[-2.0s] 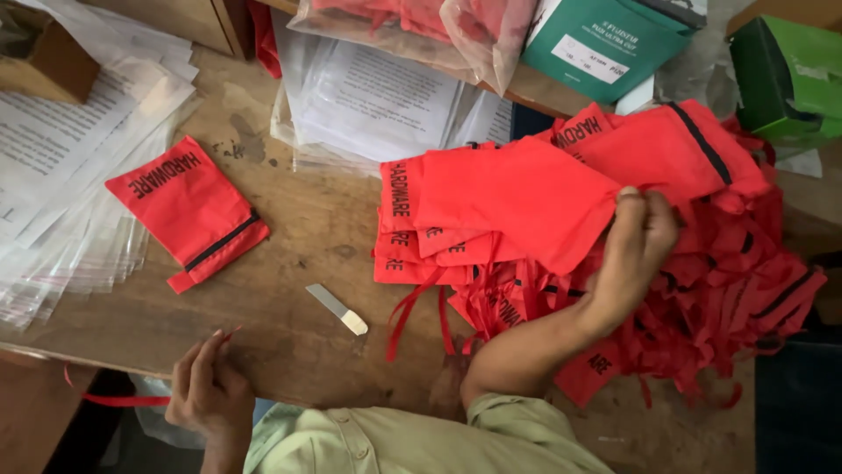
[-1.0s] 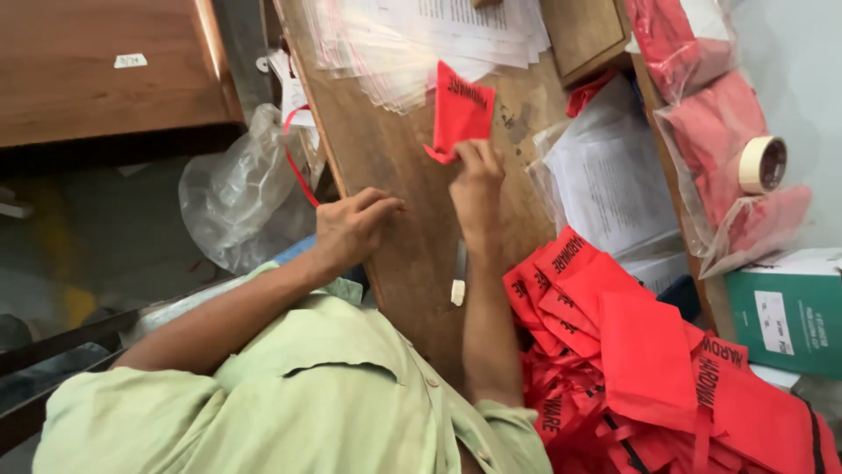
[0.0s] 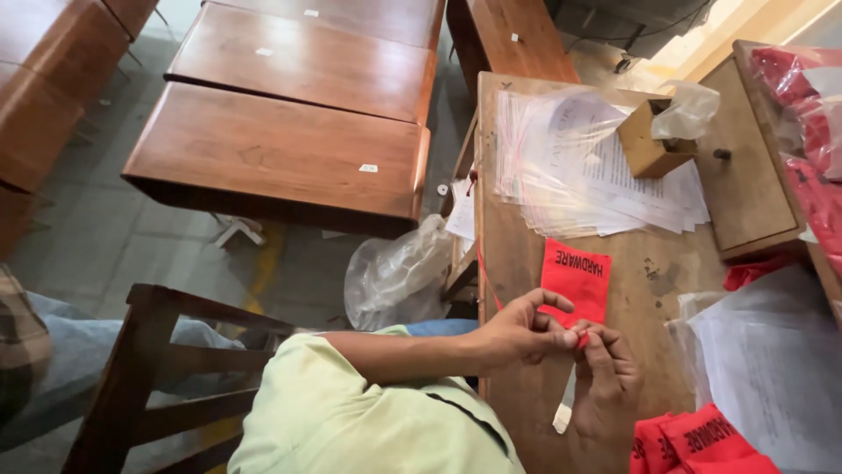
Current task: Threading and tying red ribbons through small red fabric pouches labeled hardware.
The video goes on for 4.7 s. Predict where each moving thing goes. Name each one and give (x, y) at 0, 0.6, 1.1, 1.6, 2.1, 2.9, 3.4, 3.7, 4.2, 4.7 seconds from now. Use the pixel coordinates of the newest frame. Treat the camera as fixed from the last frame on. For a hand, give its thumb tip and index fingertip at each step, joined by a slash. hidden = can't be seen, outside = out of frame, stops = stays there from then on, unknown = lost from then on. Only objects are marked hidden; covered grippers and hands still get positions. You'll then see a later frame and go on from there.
red HARDWARE fabric pouch: (575, 287) (575, 280) (578, 279) (595, 266) (597, 273) (594, 269) (595, 263) (586, 278) (570, 300) (579, 293)
long red ribbon: (487, 280) (490, 257) (485, 257) (475, 262) (542, 331) (531, 329) (538, 329) (493, 263) (484, 276) (502, 267)
blade with taped handle: (566, 402) (566, 402) (566, 402) (566, 402) (579, 377) (578, 362) (631, 347) (628, 362) stops
left hand: (569, 334)/(569, 306) (553, 308)/(559, 285) (531, 315)/(548, 305) (552, 302)/(563, 294) (559, 300)/(567, 287) (559, 300)/(562, 288) (558, 296)/(566, 293) (562, 326)/(571, 323) (550, 365)/(571, 354) (561, 359)/(577, 347)
right hand: (594, 339)/(586, 333) (631, 341)/(621, 334) (572, 334)/(569, 335) (534, 346)/(529, 346) (557, 404)/(560, 404) (568, 391)/(576, 388) (602, 366)/(610, 367) (591, 344)/(591, 339) (589, 350)/(589, 345) (599, 341)/(597, 337)

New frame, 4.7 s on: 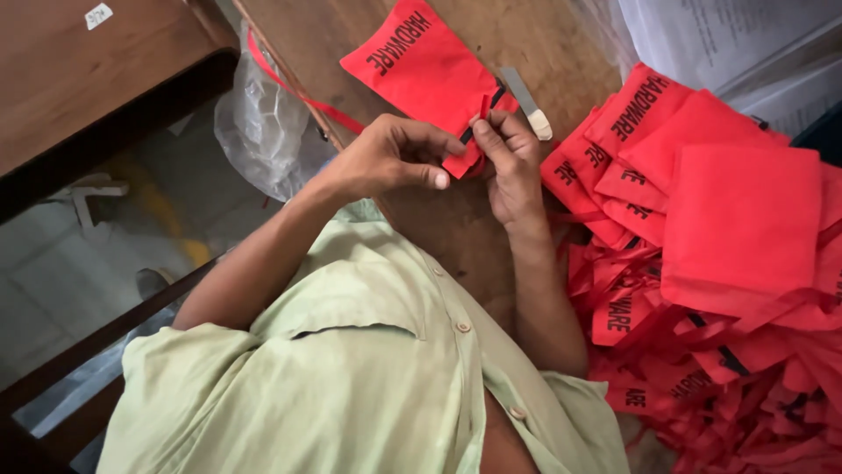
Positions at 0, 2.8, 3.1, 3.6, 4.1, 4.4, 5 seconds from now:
red HARDWARE fabric pouch: (429, 82) (438, 97) (426, 53) stops
long red ribbon: (329, 112) (391, 125) (425, 177) (420, 161) stops
left hand: (445, 179)/(460, 150) (446, 169)/(458, 156) (435, 137)/(446, 123) (436, 119)/(444, 111) stops
right hand: (483, 123)/(479, 120) (522, 171)/(515, 169) (484, 161)/(486, 152) (480, 147)/(482, 145) (468, 148)/(473, 144) (463, 152)/(466, 146) (462, 152)/(465, 148)

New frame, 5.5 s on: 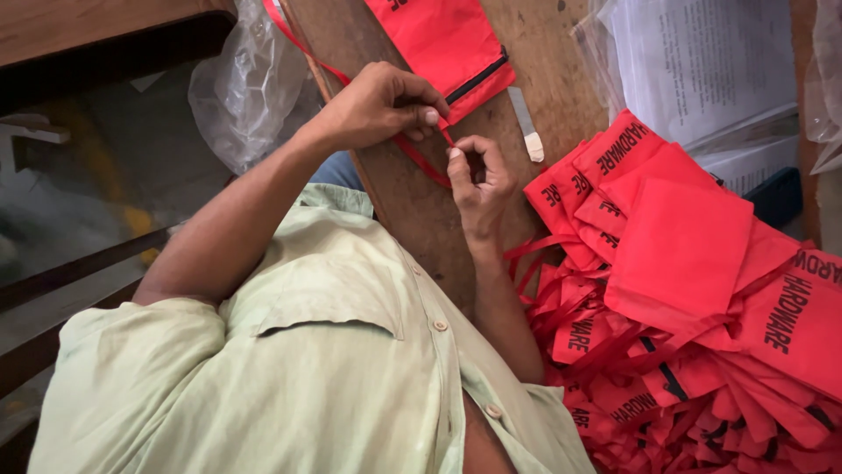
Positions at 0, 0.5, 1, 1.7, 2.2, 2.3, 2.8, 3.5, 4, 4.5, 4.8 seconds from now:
red HARDWARE fabric pouch: (442, 42) (443, 43) (443, 44) (438, 42) (437, 49) (434, 58) (445, 78) (440, 84) (378, 100) (355, 127) (392, 103)
long red ribbon: (413, 155) (414, 155) (415, 154) (412, 152) (419, 175) (412, 177) (421, 189) (335, 120) (270, 122) (304, 176) (309, 152)
left hand: (437, 114)/(444, 112) (435, 114)/(443, 112) (434, 116)/(445, 111) (432, 117)/(443, 106) (425, 132)/(434, 120) (429, 136)/(435, 123) (438, 136)/(446, 121) (449, 162)/(454, 145) (421, 139)/(415, 98) (436, 148)/(431, 99) (415, 146)/(424, 116)
right hand: (457, 151)/(459, 147) (457, 146)/(460, 143) (451, 141)/(455, 137) (445, 133)/(454, 122) (447, 147)/(455, 134) (447, 153)/(452, 141) (449, 162)/(457, 148) (443, 151)/(443, 133) (433, 74)/(421, 63) (418, 95)/(406, 88) (494, 73)/(494, 89)

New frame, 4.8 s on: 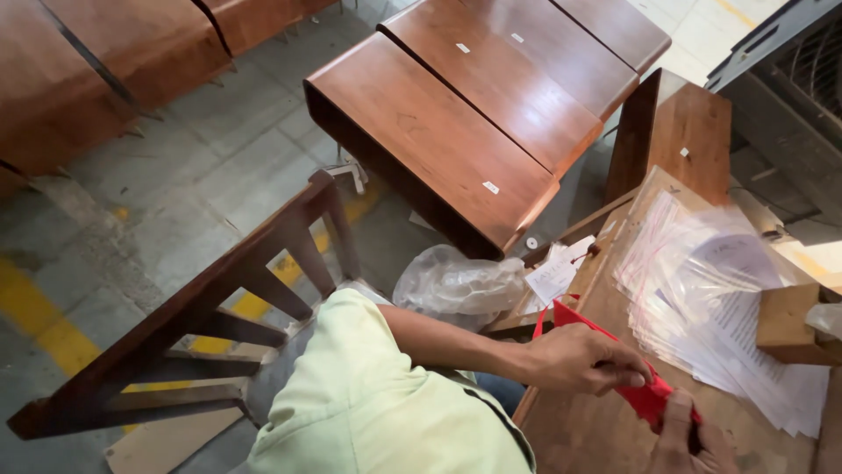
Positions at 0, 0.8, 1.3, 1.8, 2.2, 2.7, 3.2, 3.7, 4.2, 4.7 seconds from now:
red HARDWARE fabric pouch: (616, 353) (585, 386) (537, 379) (572, 366) (597, 357) (625, 350) (570, 380) (602, 360) (593, 389) (592, 382)
long red ribbon: (541, 321) (564, 312) (584, 304) (584, 295) (577, 292) (589, 293) (592, 296) (588, 296) (660, 380) (649, 383)
left hand: (638, 386)/(648, 379) (640, 385)/(653, 380) (628, 401)/(639, 390) (620, 385)/(652, 376) (607, 375)/(657, 374) (622, 375)/(671, 380) (633, 385)/(668, 381) (634, 382)/(634, 373) (647, 372)/(651, 380) (630, 379)/(646, 370)
right hand: (680, 402)/(666, 409) (648, 404)/(643, 398) (653, 387)/(665, 380) (664, 382)/(657, 385) (670, 381)/(662, 380) (658, 383)/(647, 378) (664, 388)/(645, 380) (627, 369)/(640, 361) (663, 392)/(663, 395) (675, 420)/(676, 417)

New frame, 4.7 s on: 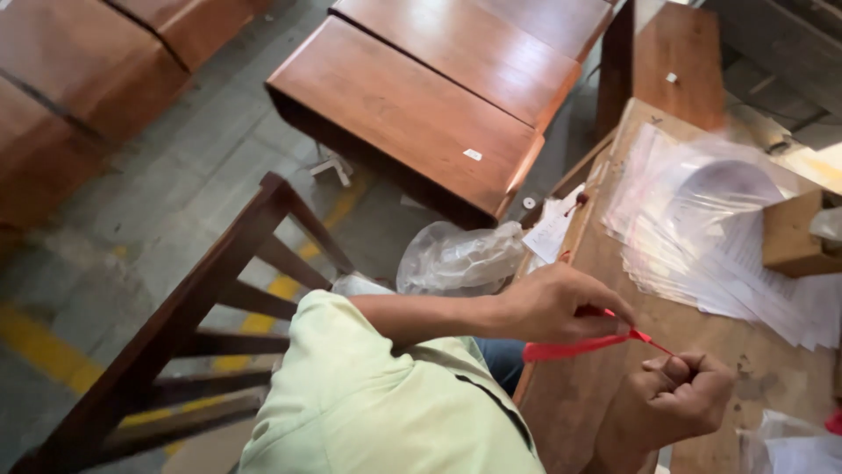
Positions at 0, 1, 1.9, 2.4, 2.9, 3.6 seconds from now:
red HARDWARE fabric pouch: (579, 345) (579, 349) (606, 330) (621, 319) (608, 347) (625, 346)
long red ribbon: (641, 337) (560, 271) (556, 268) (554, 267) (599, 294) (673, 340)
left hand: (617, 336)/(633, 324) (629, 335)/(640, 347) (614, 340)/(659, 341) (604, 339)/(644, 336) (654, 337)/(660, 329) (659, 331)/(660, 338)
right hand: (675, 371)/(674, 367) (648, 346)/(650, 339) (665, 358)/(655, 354) (633, 336)/(621, 331) (643, 349)/(656, 335) (667, 348)/(691, 346)

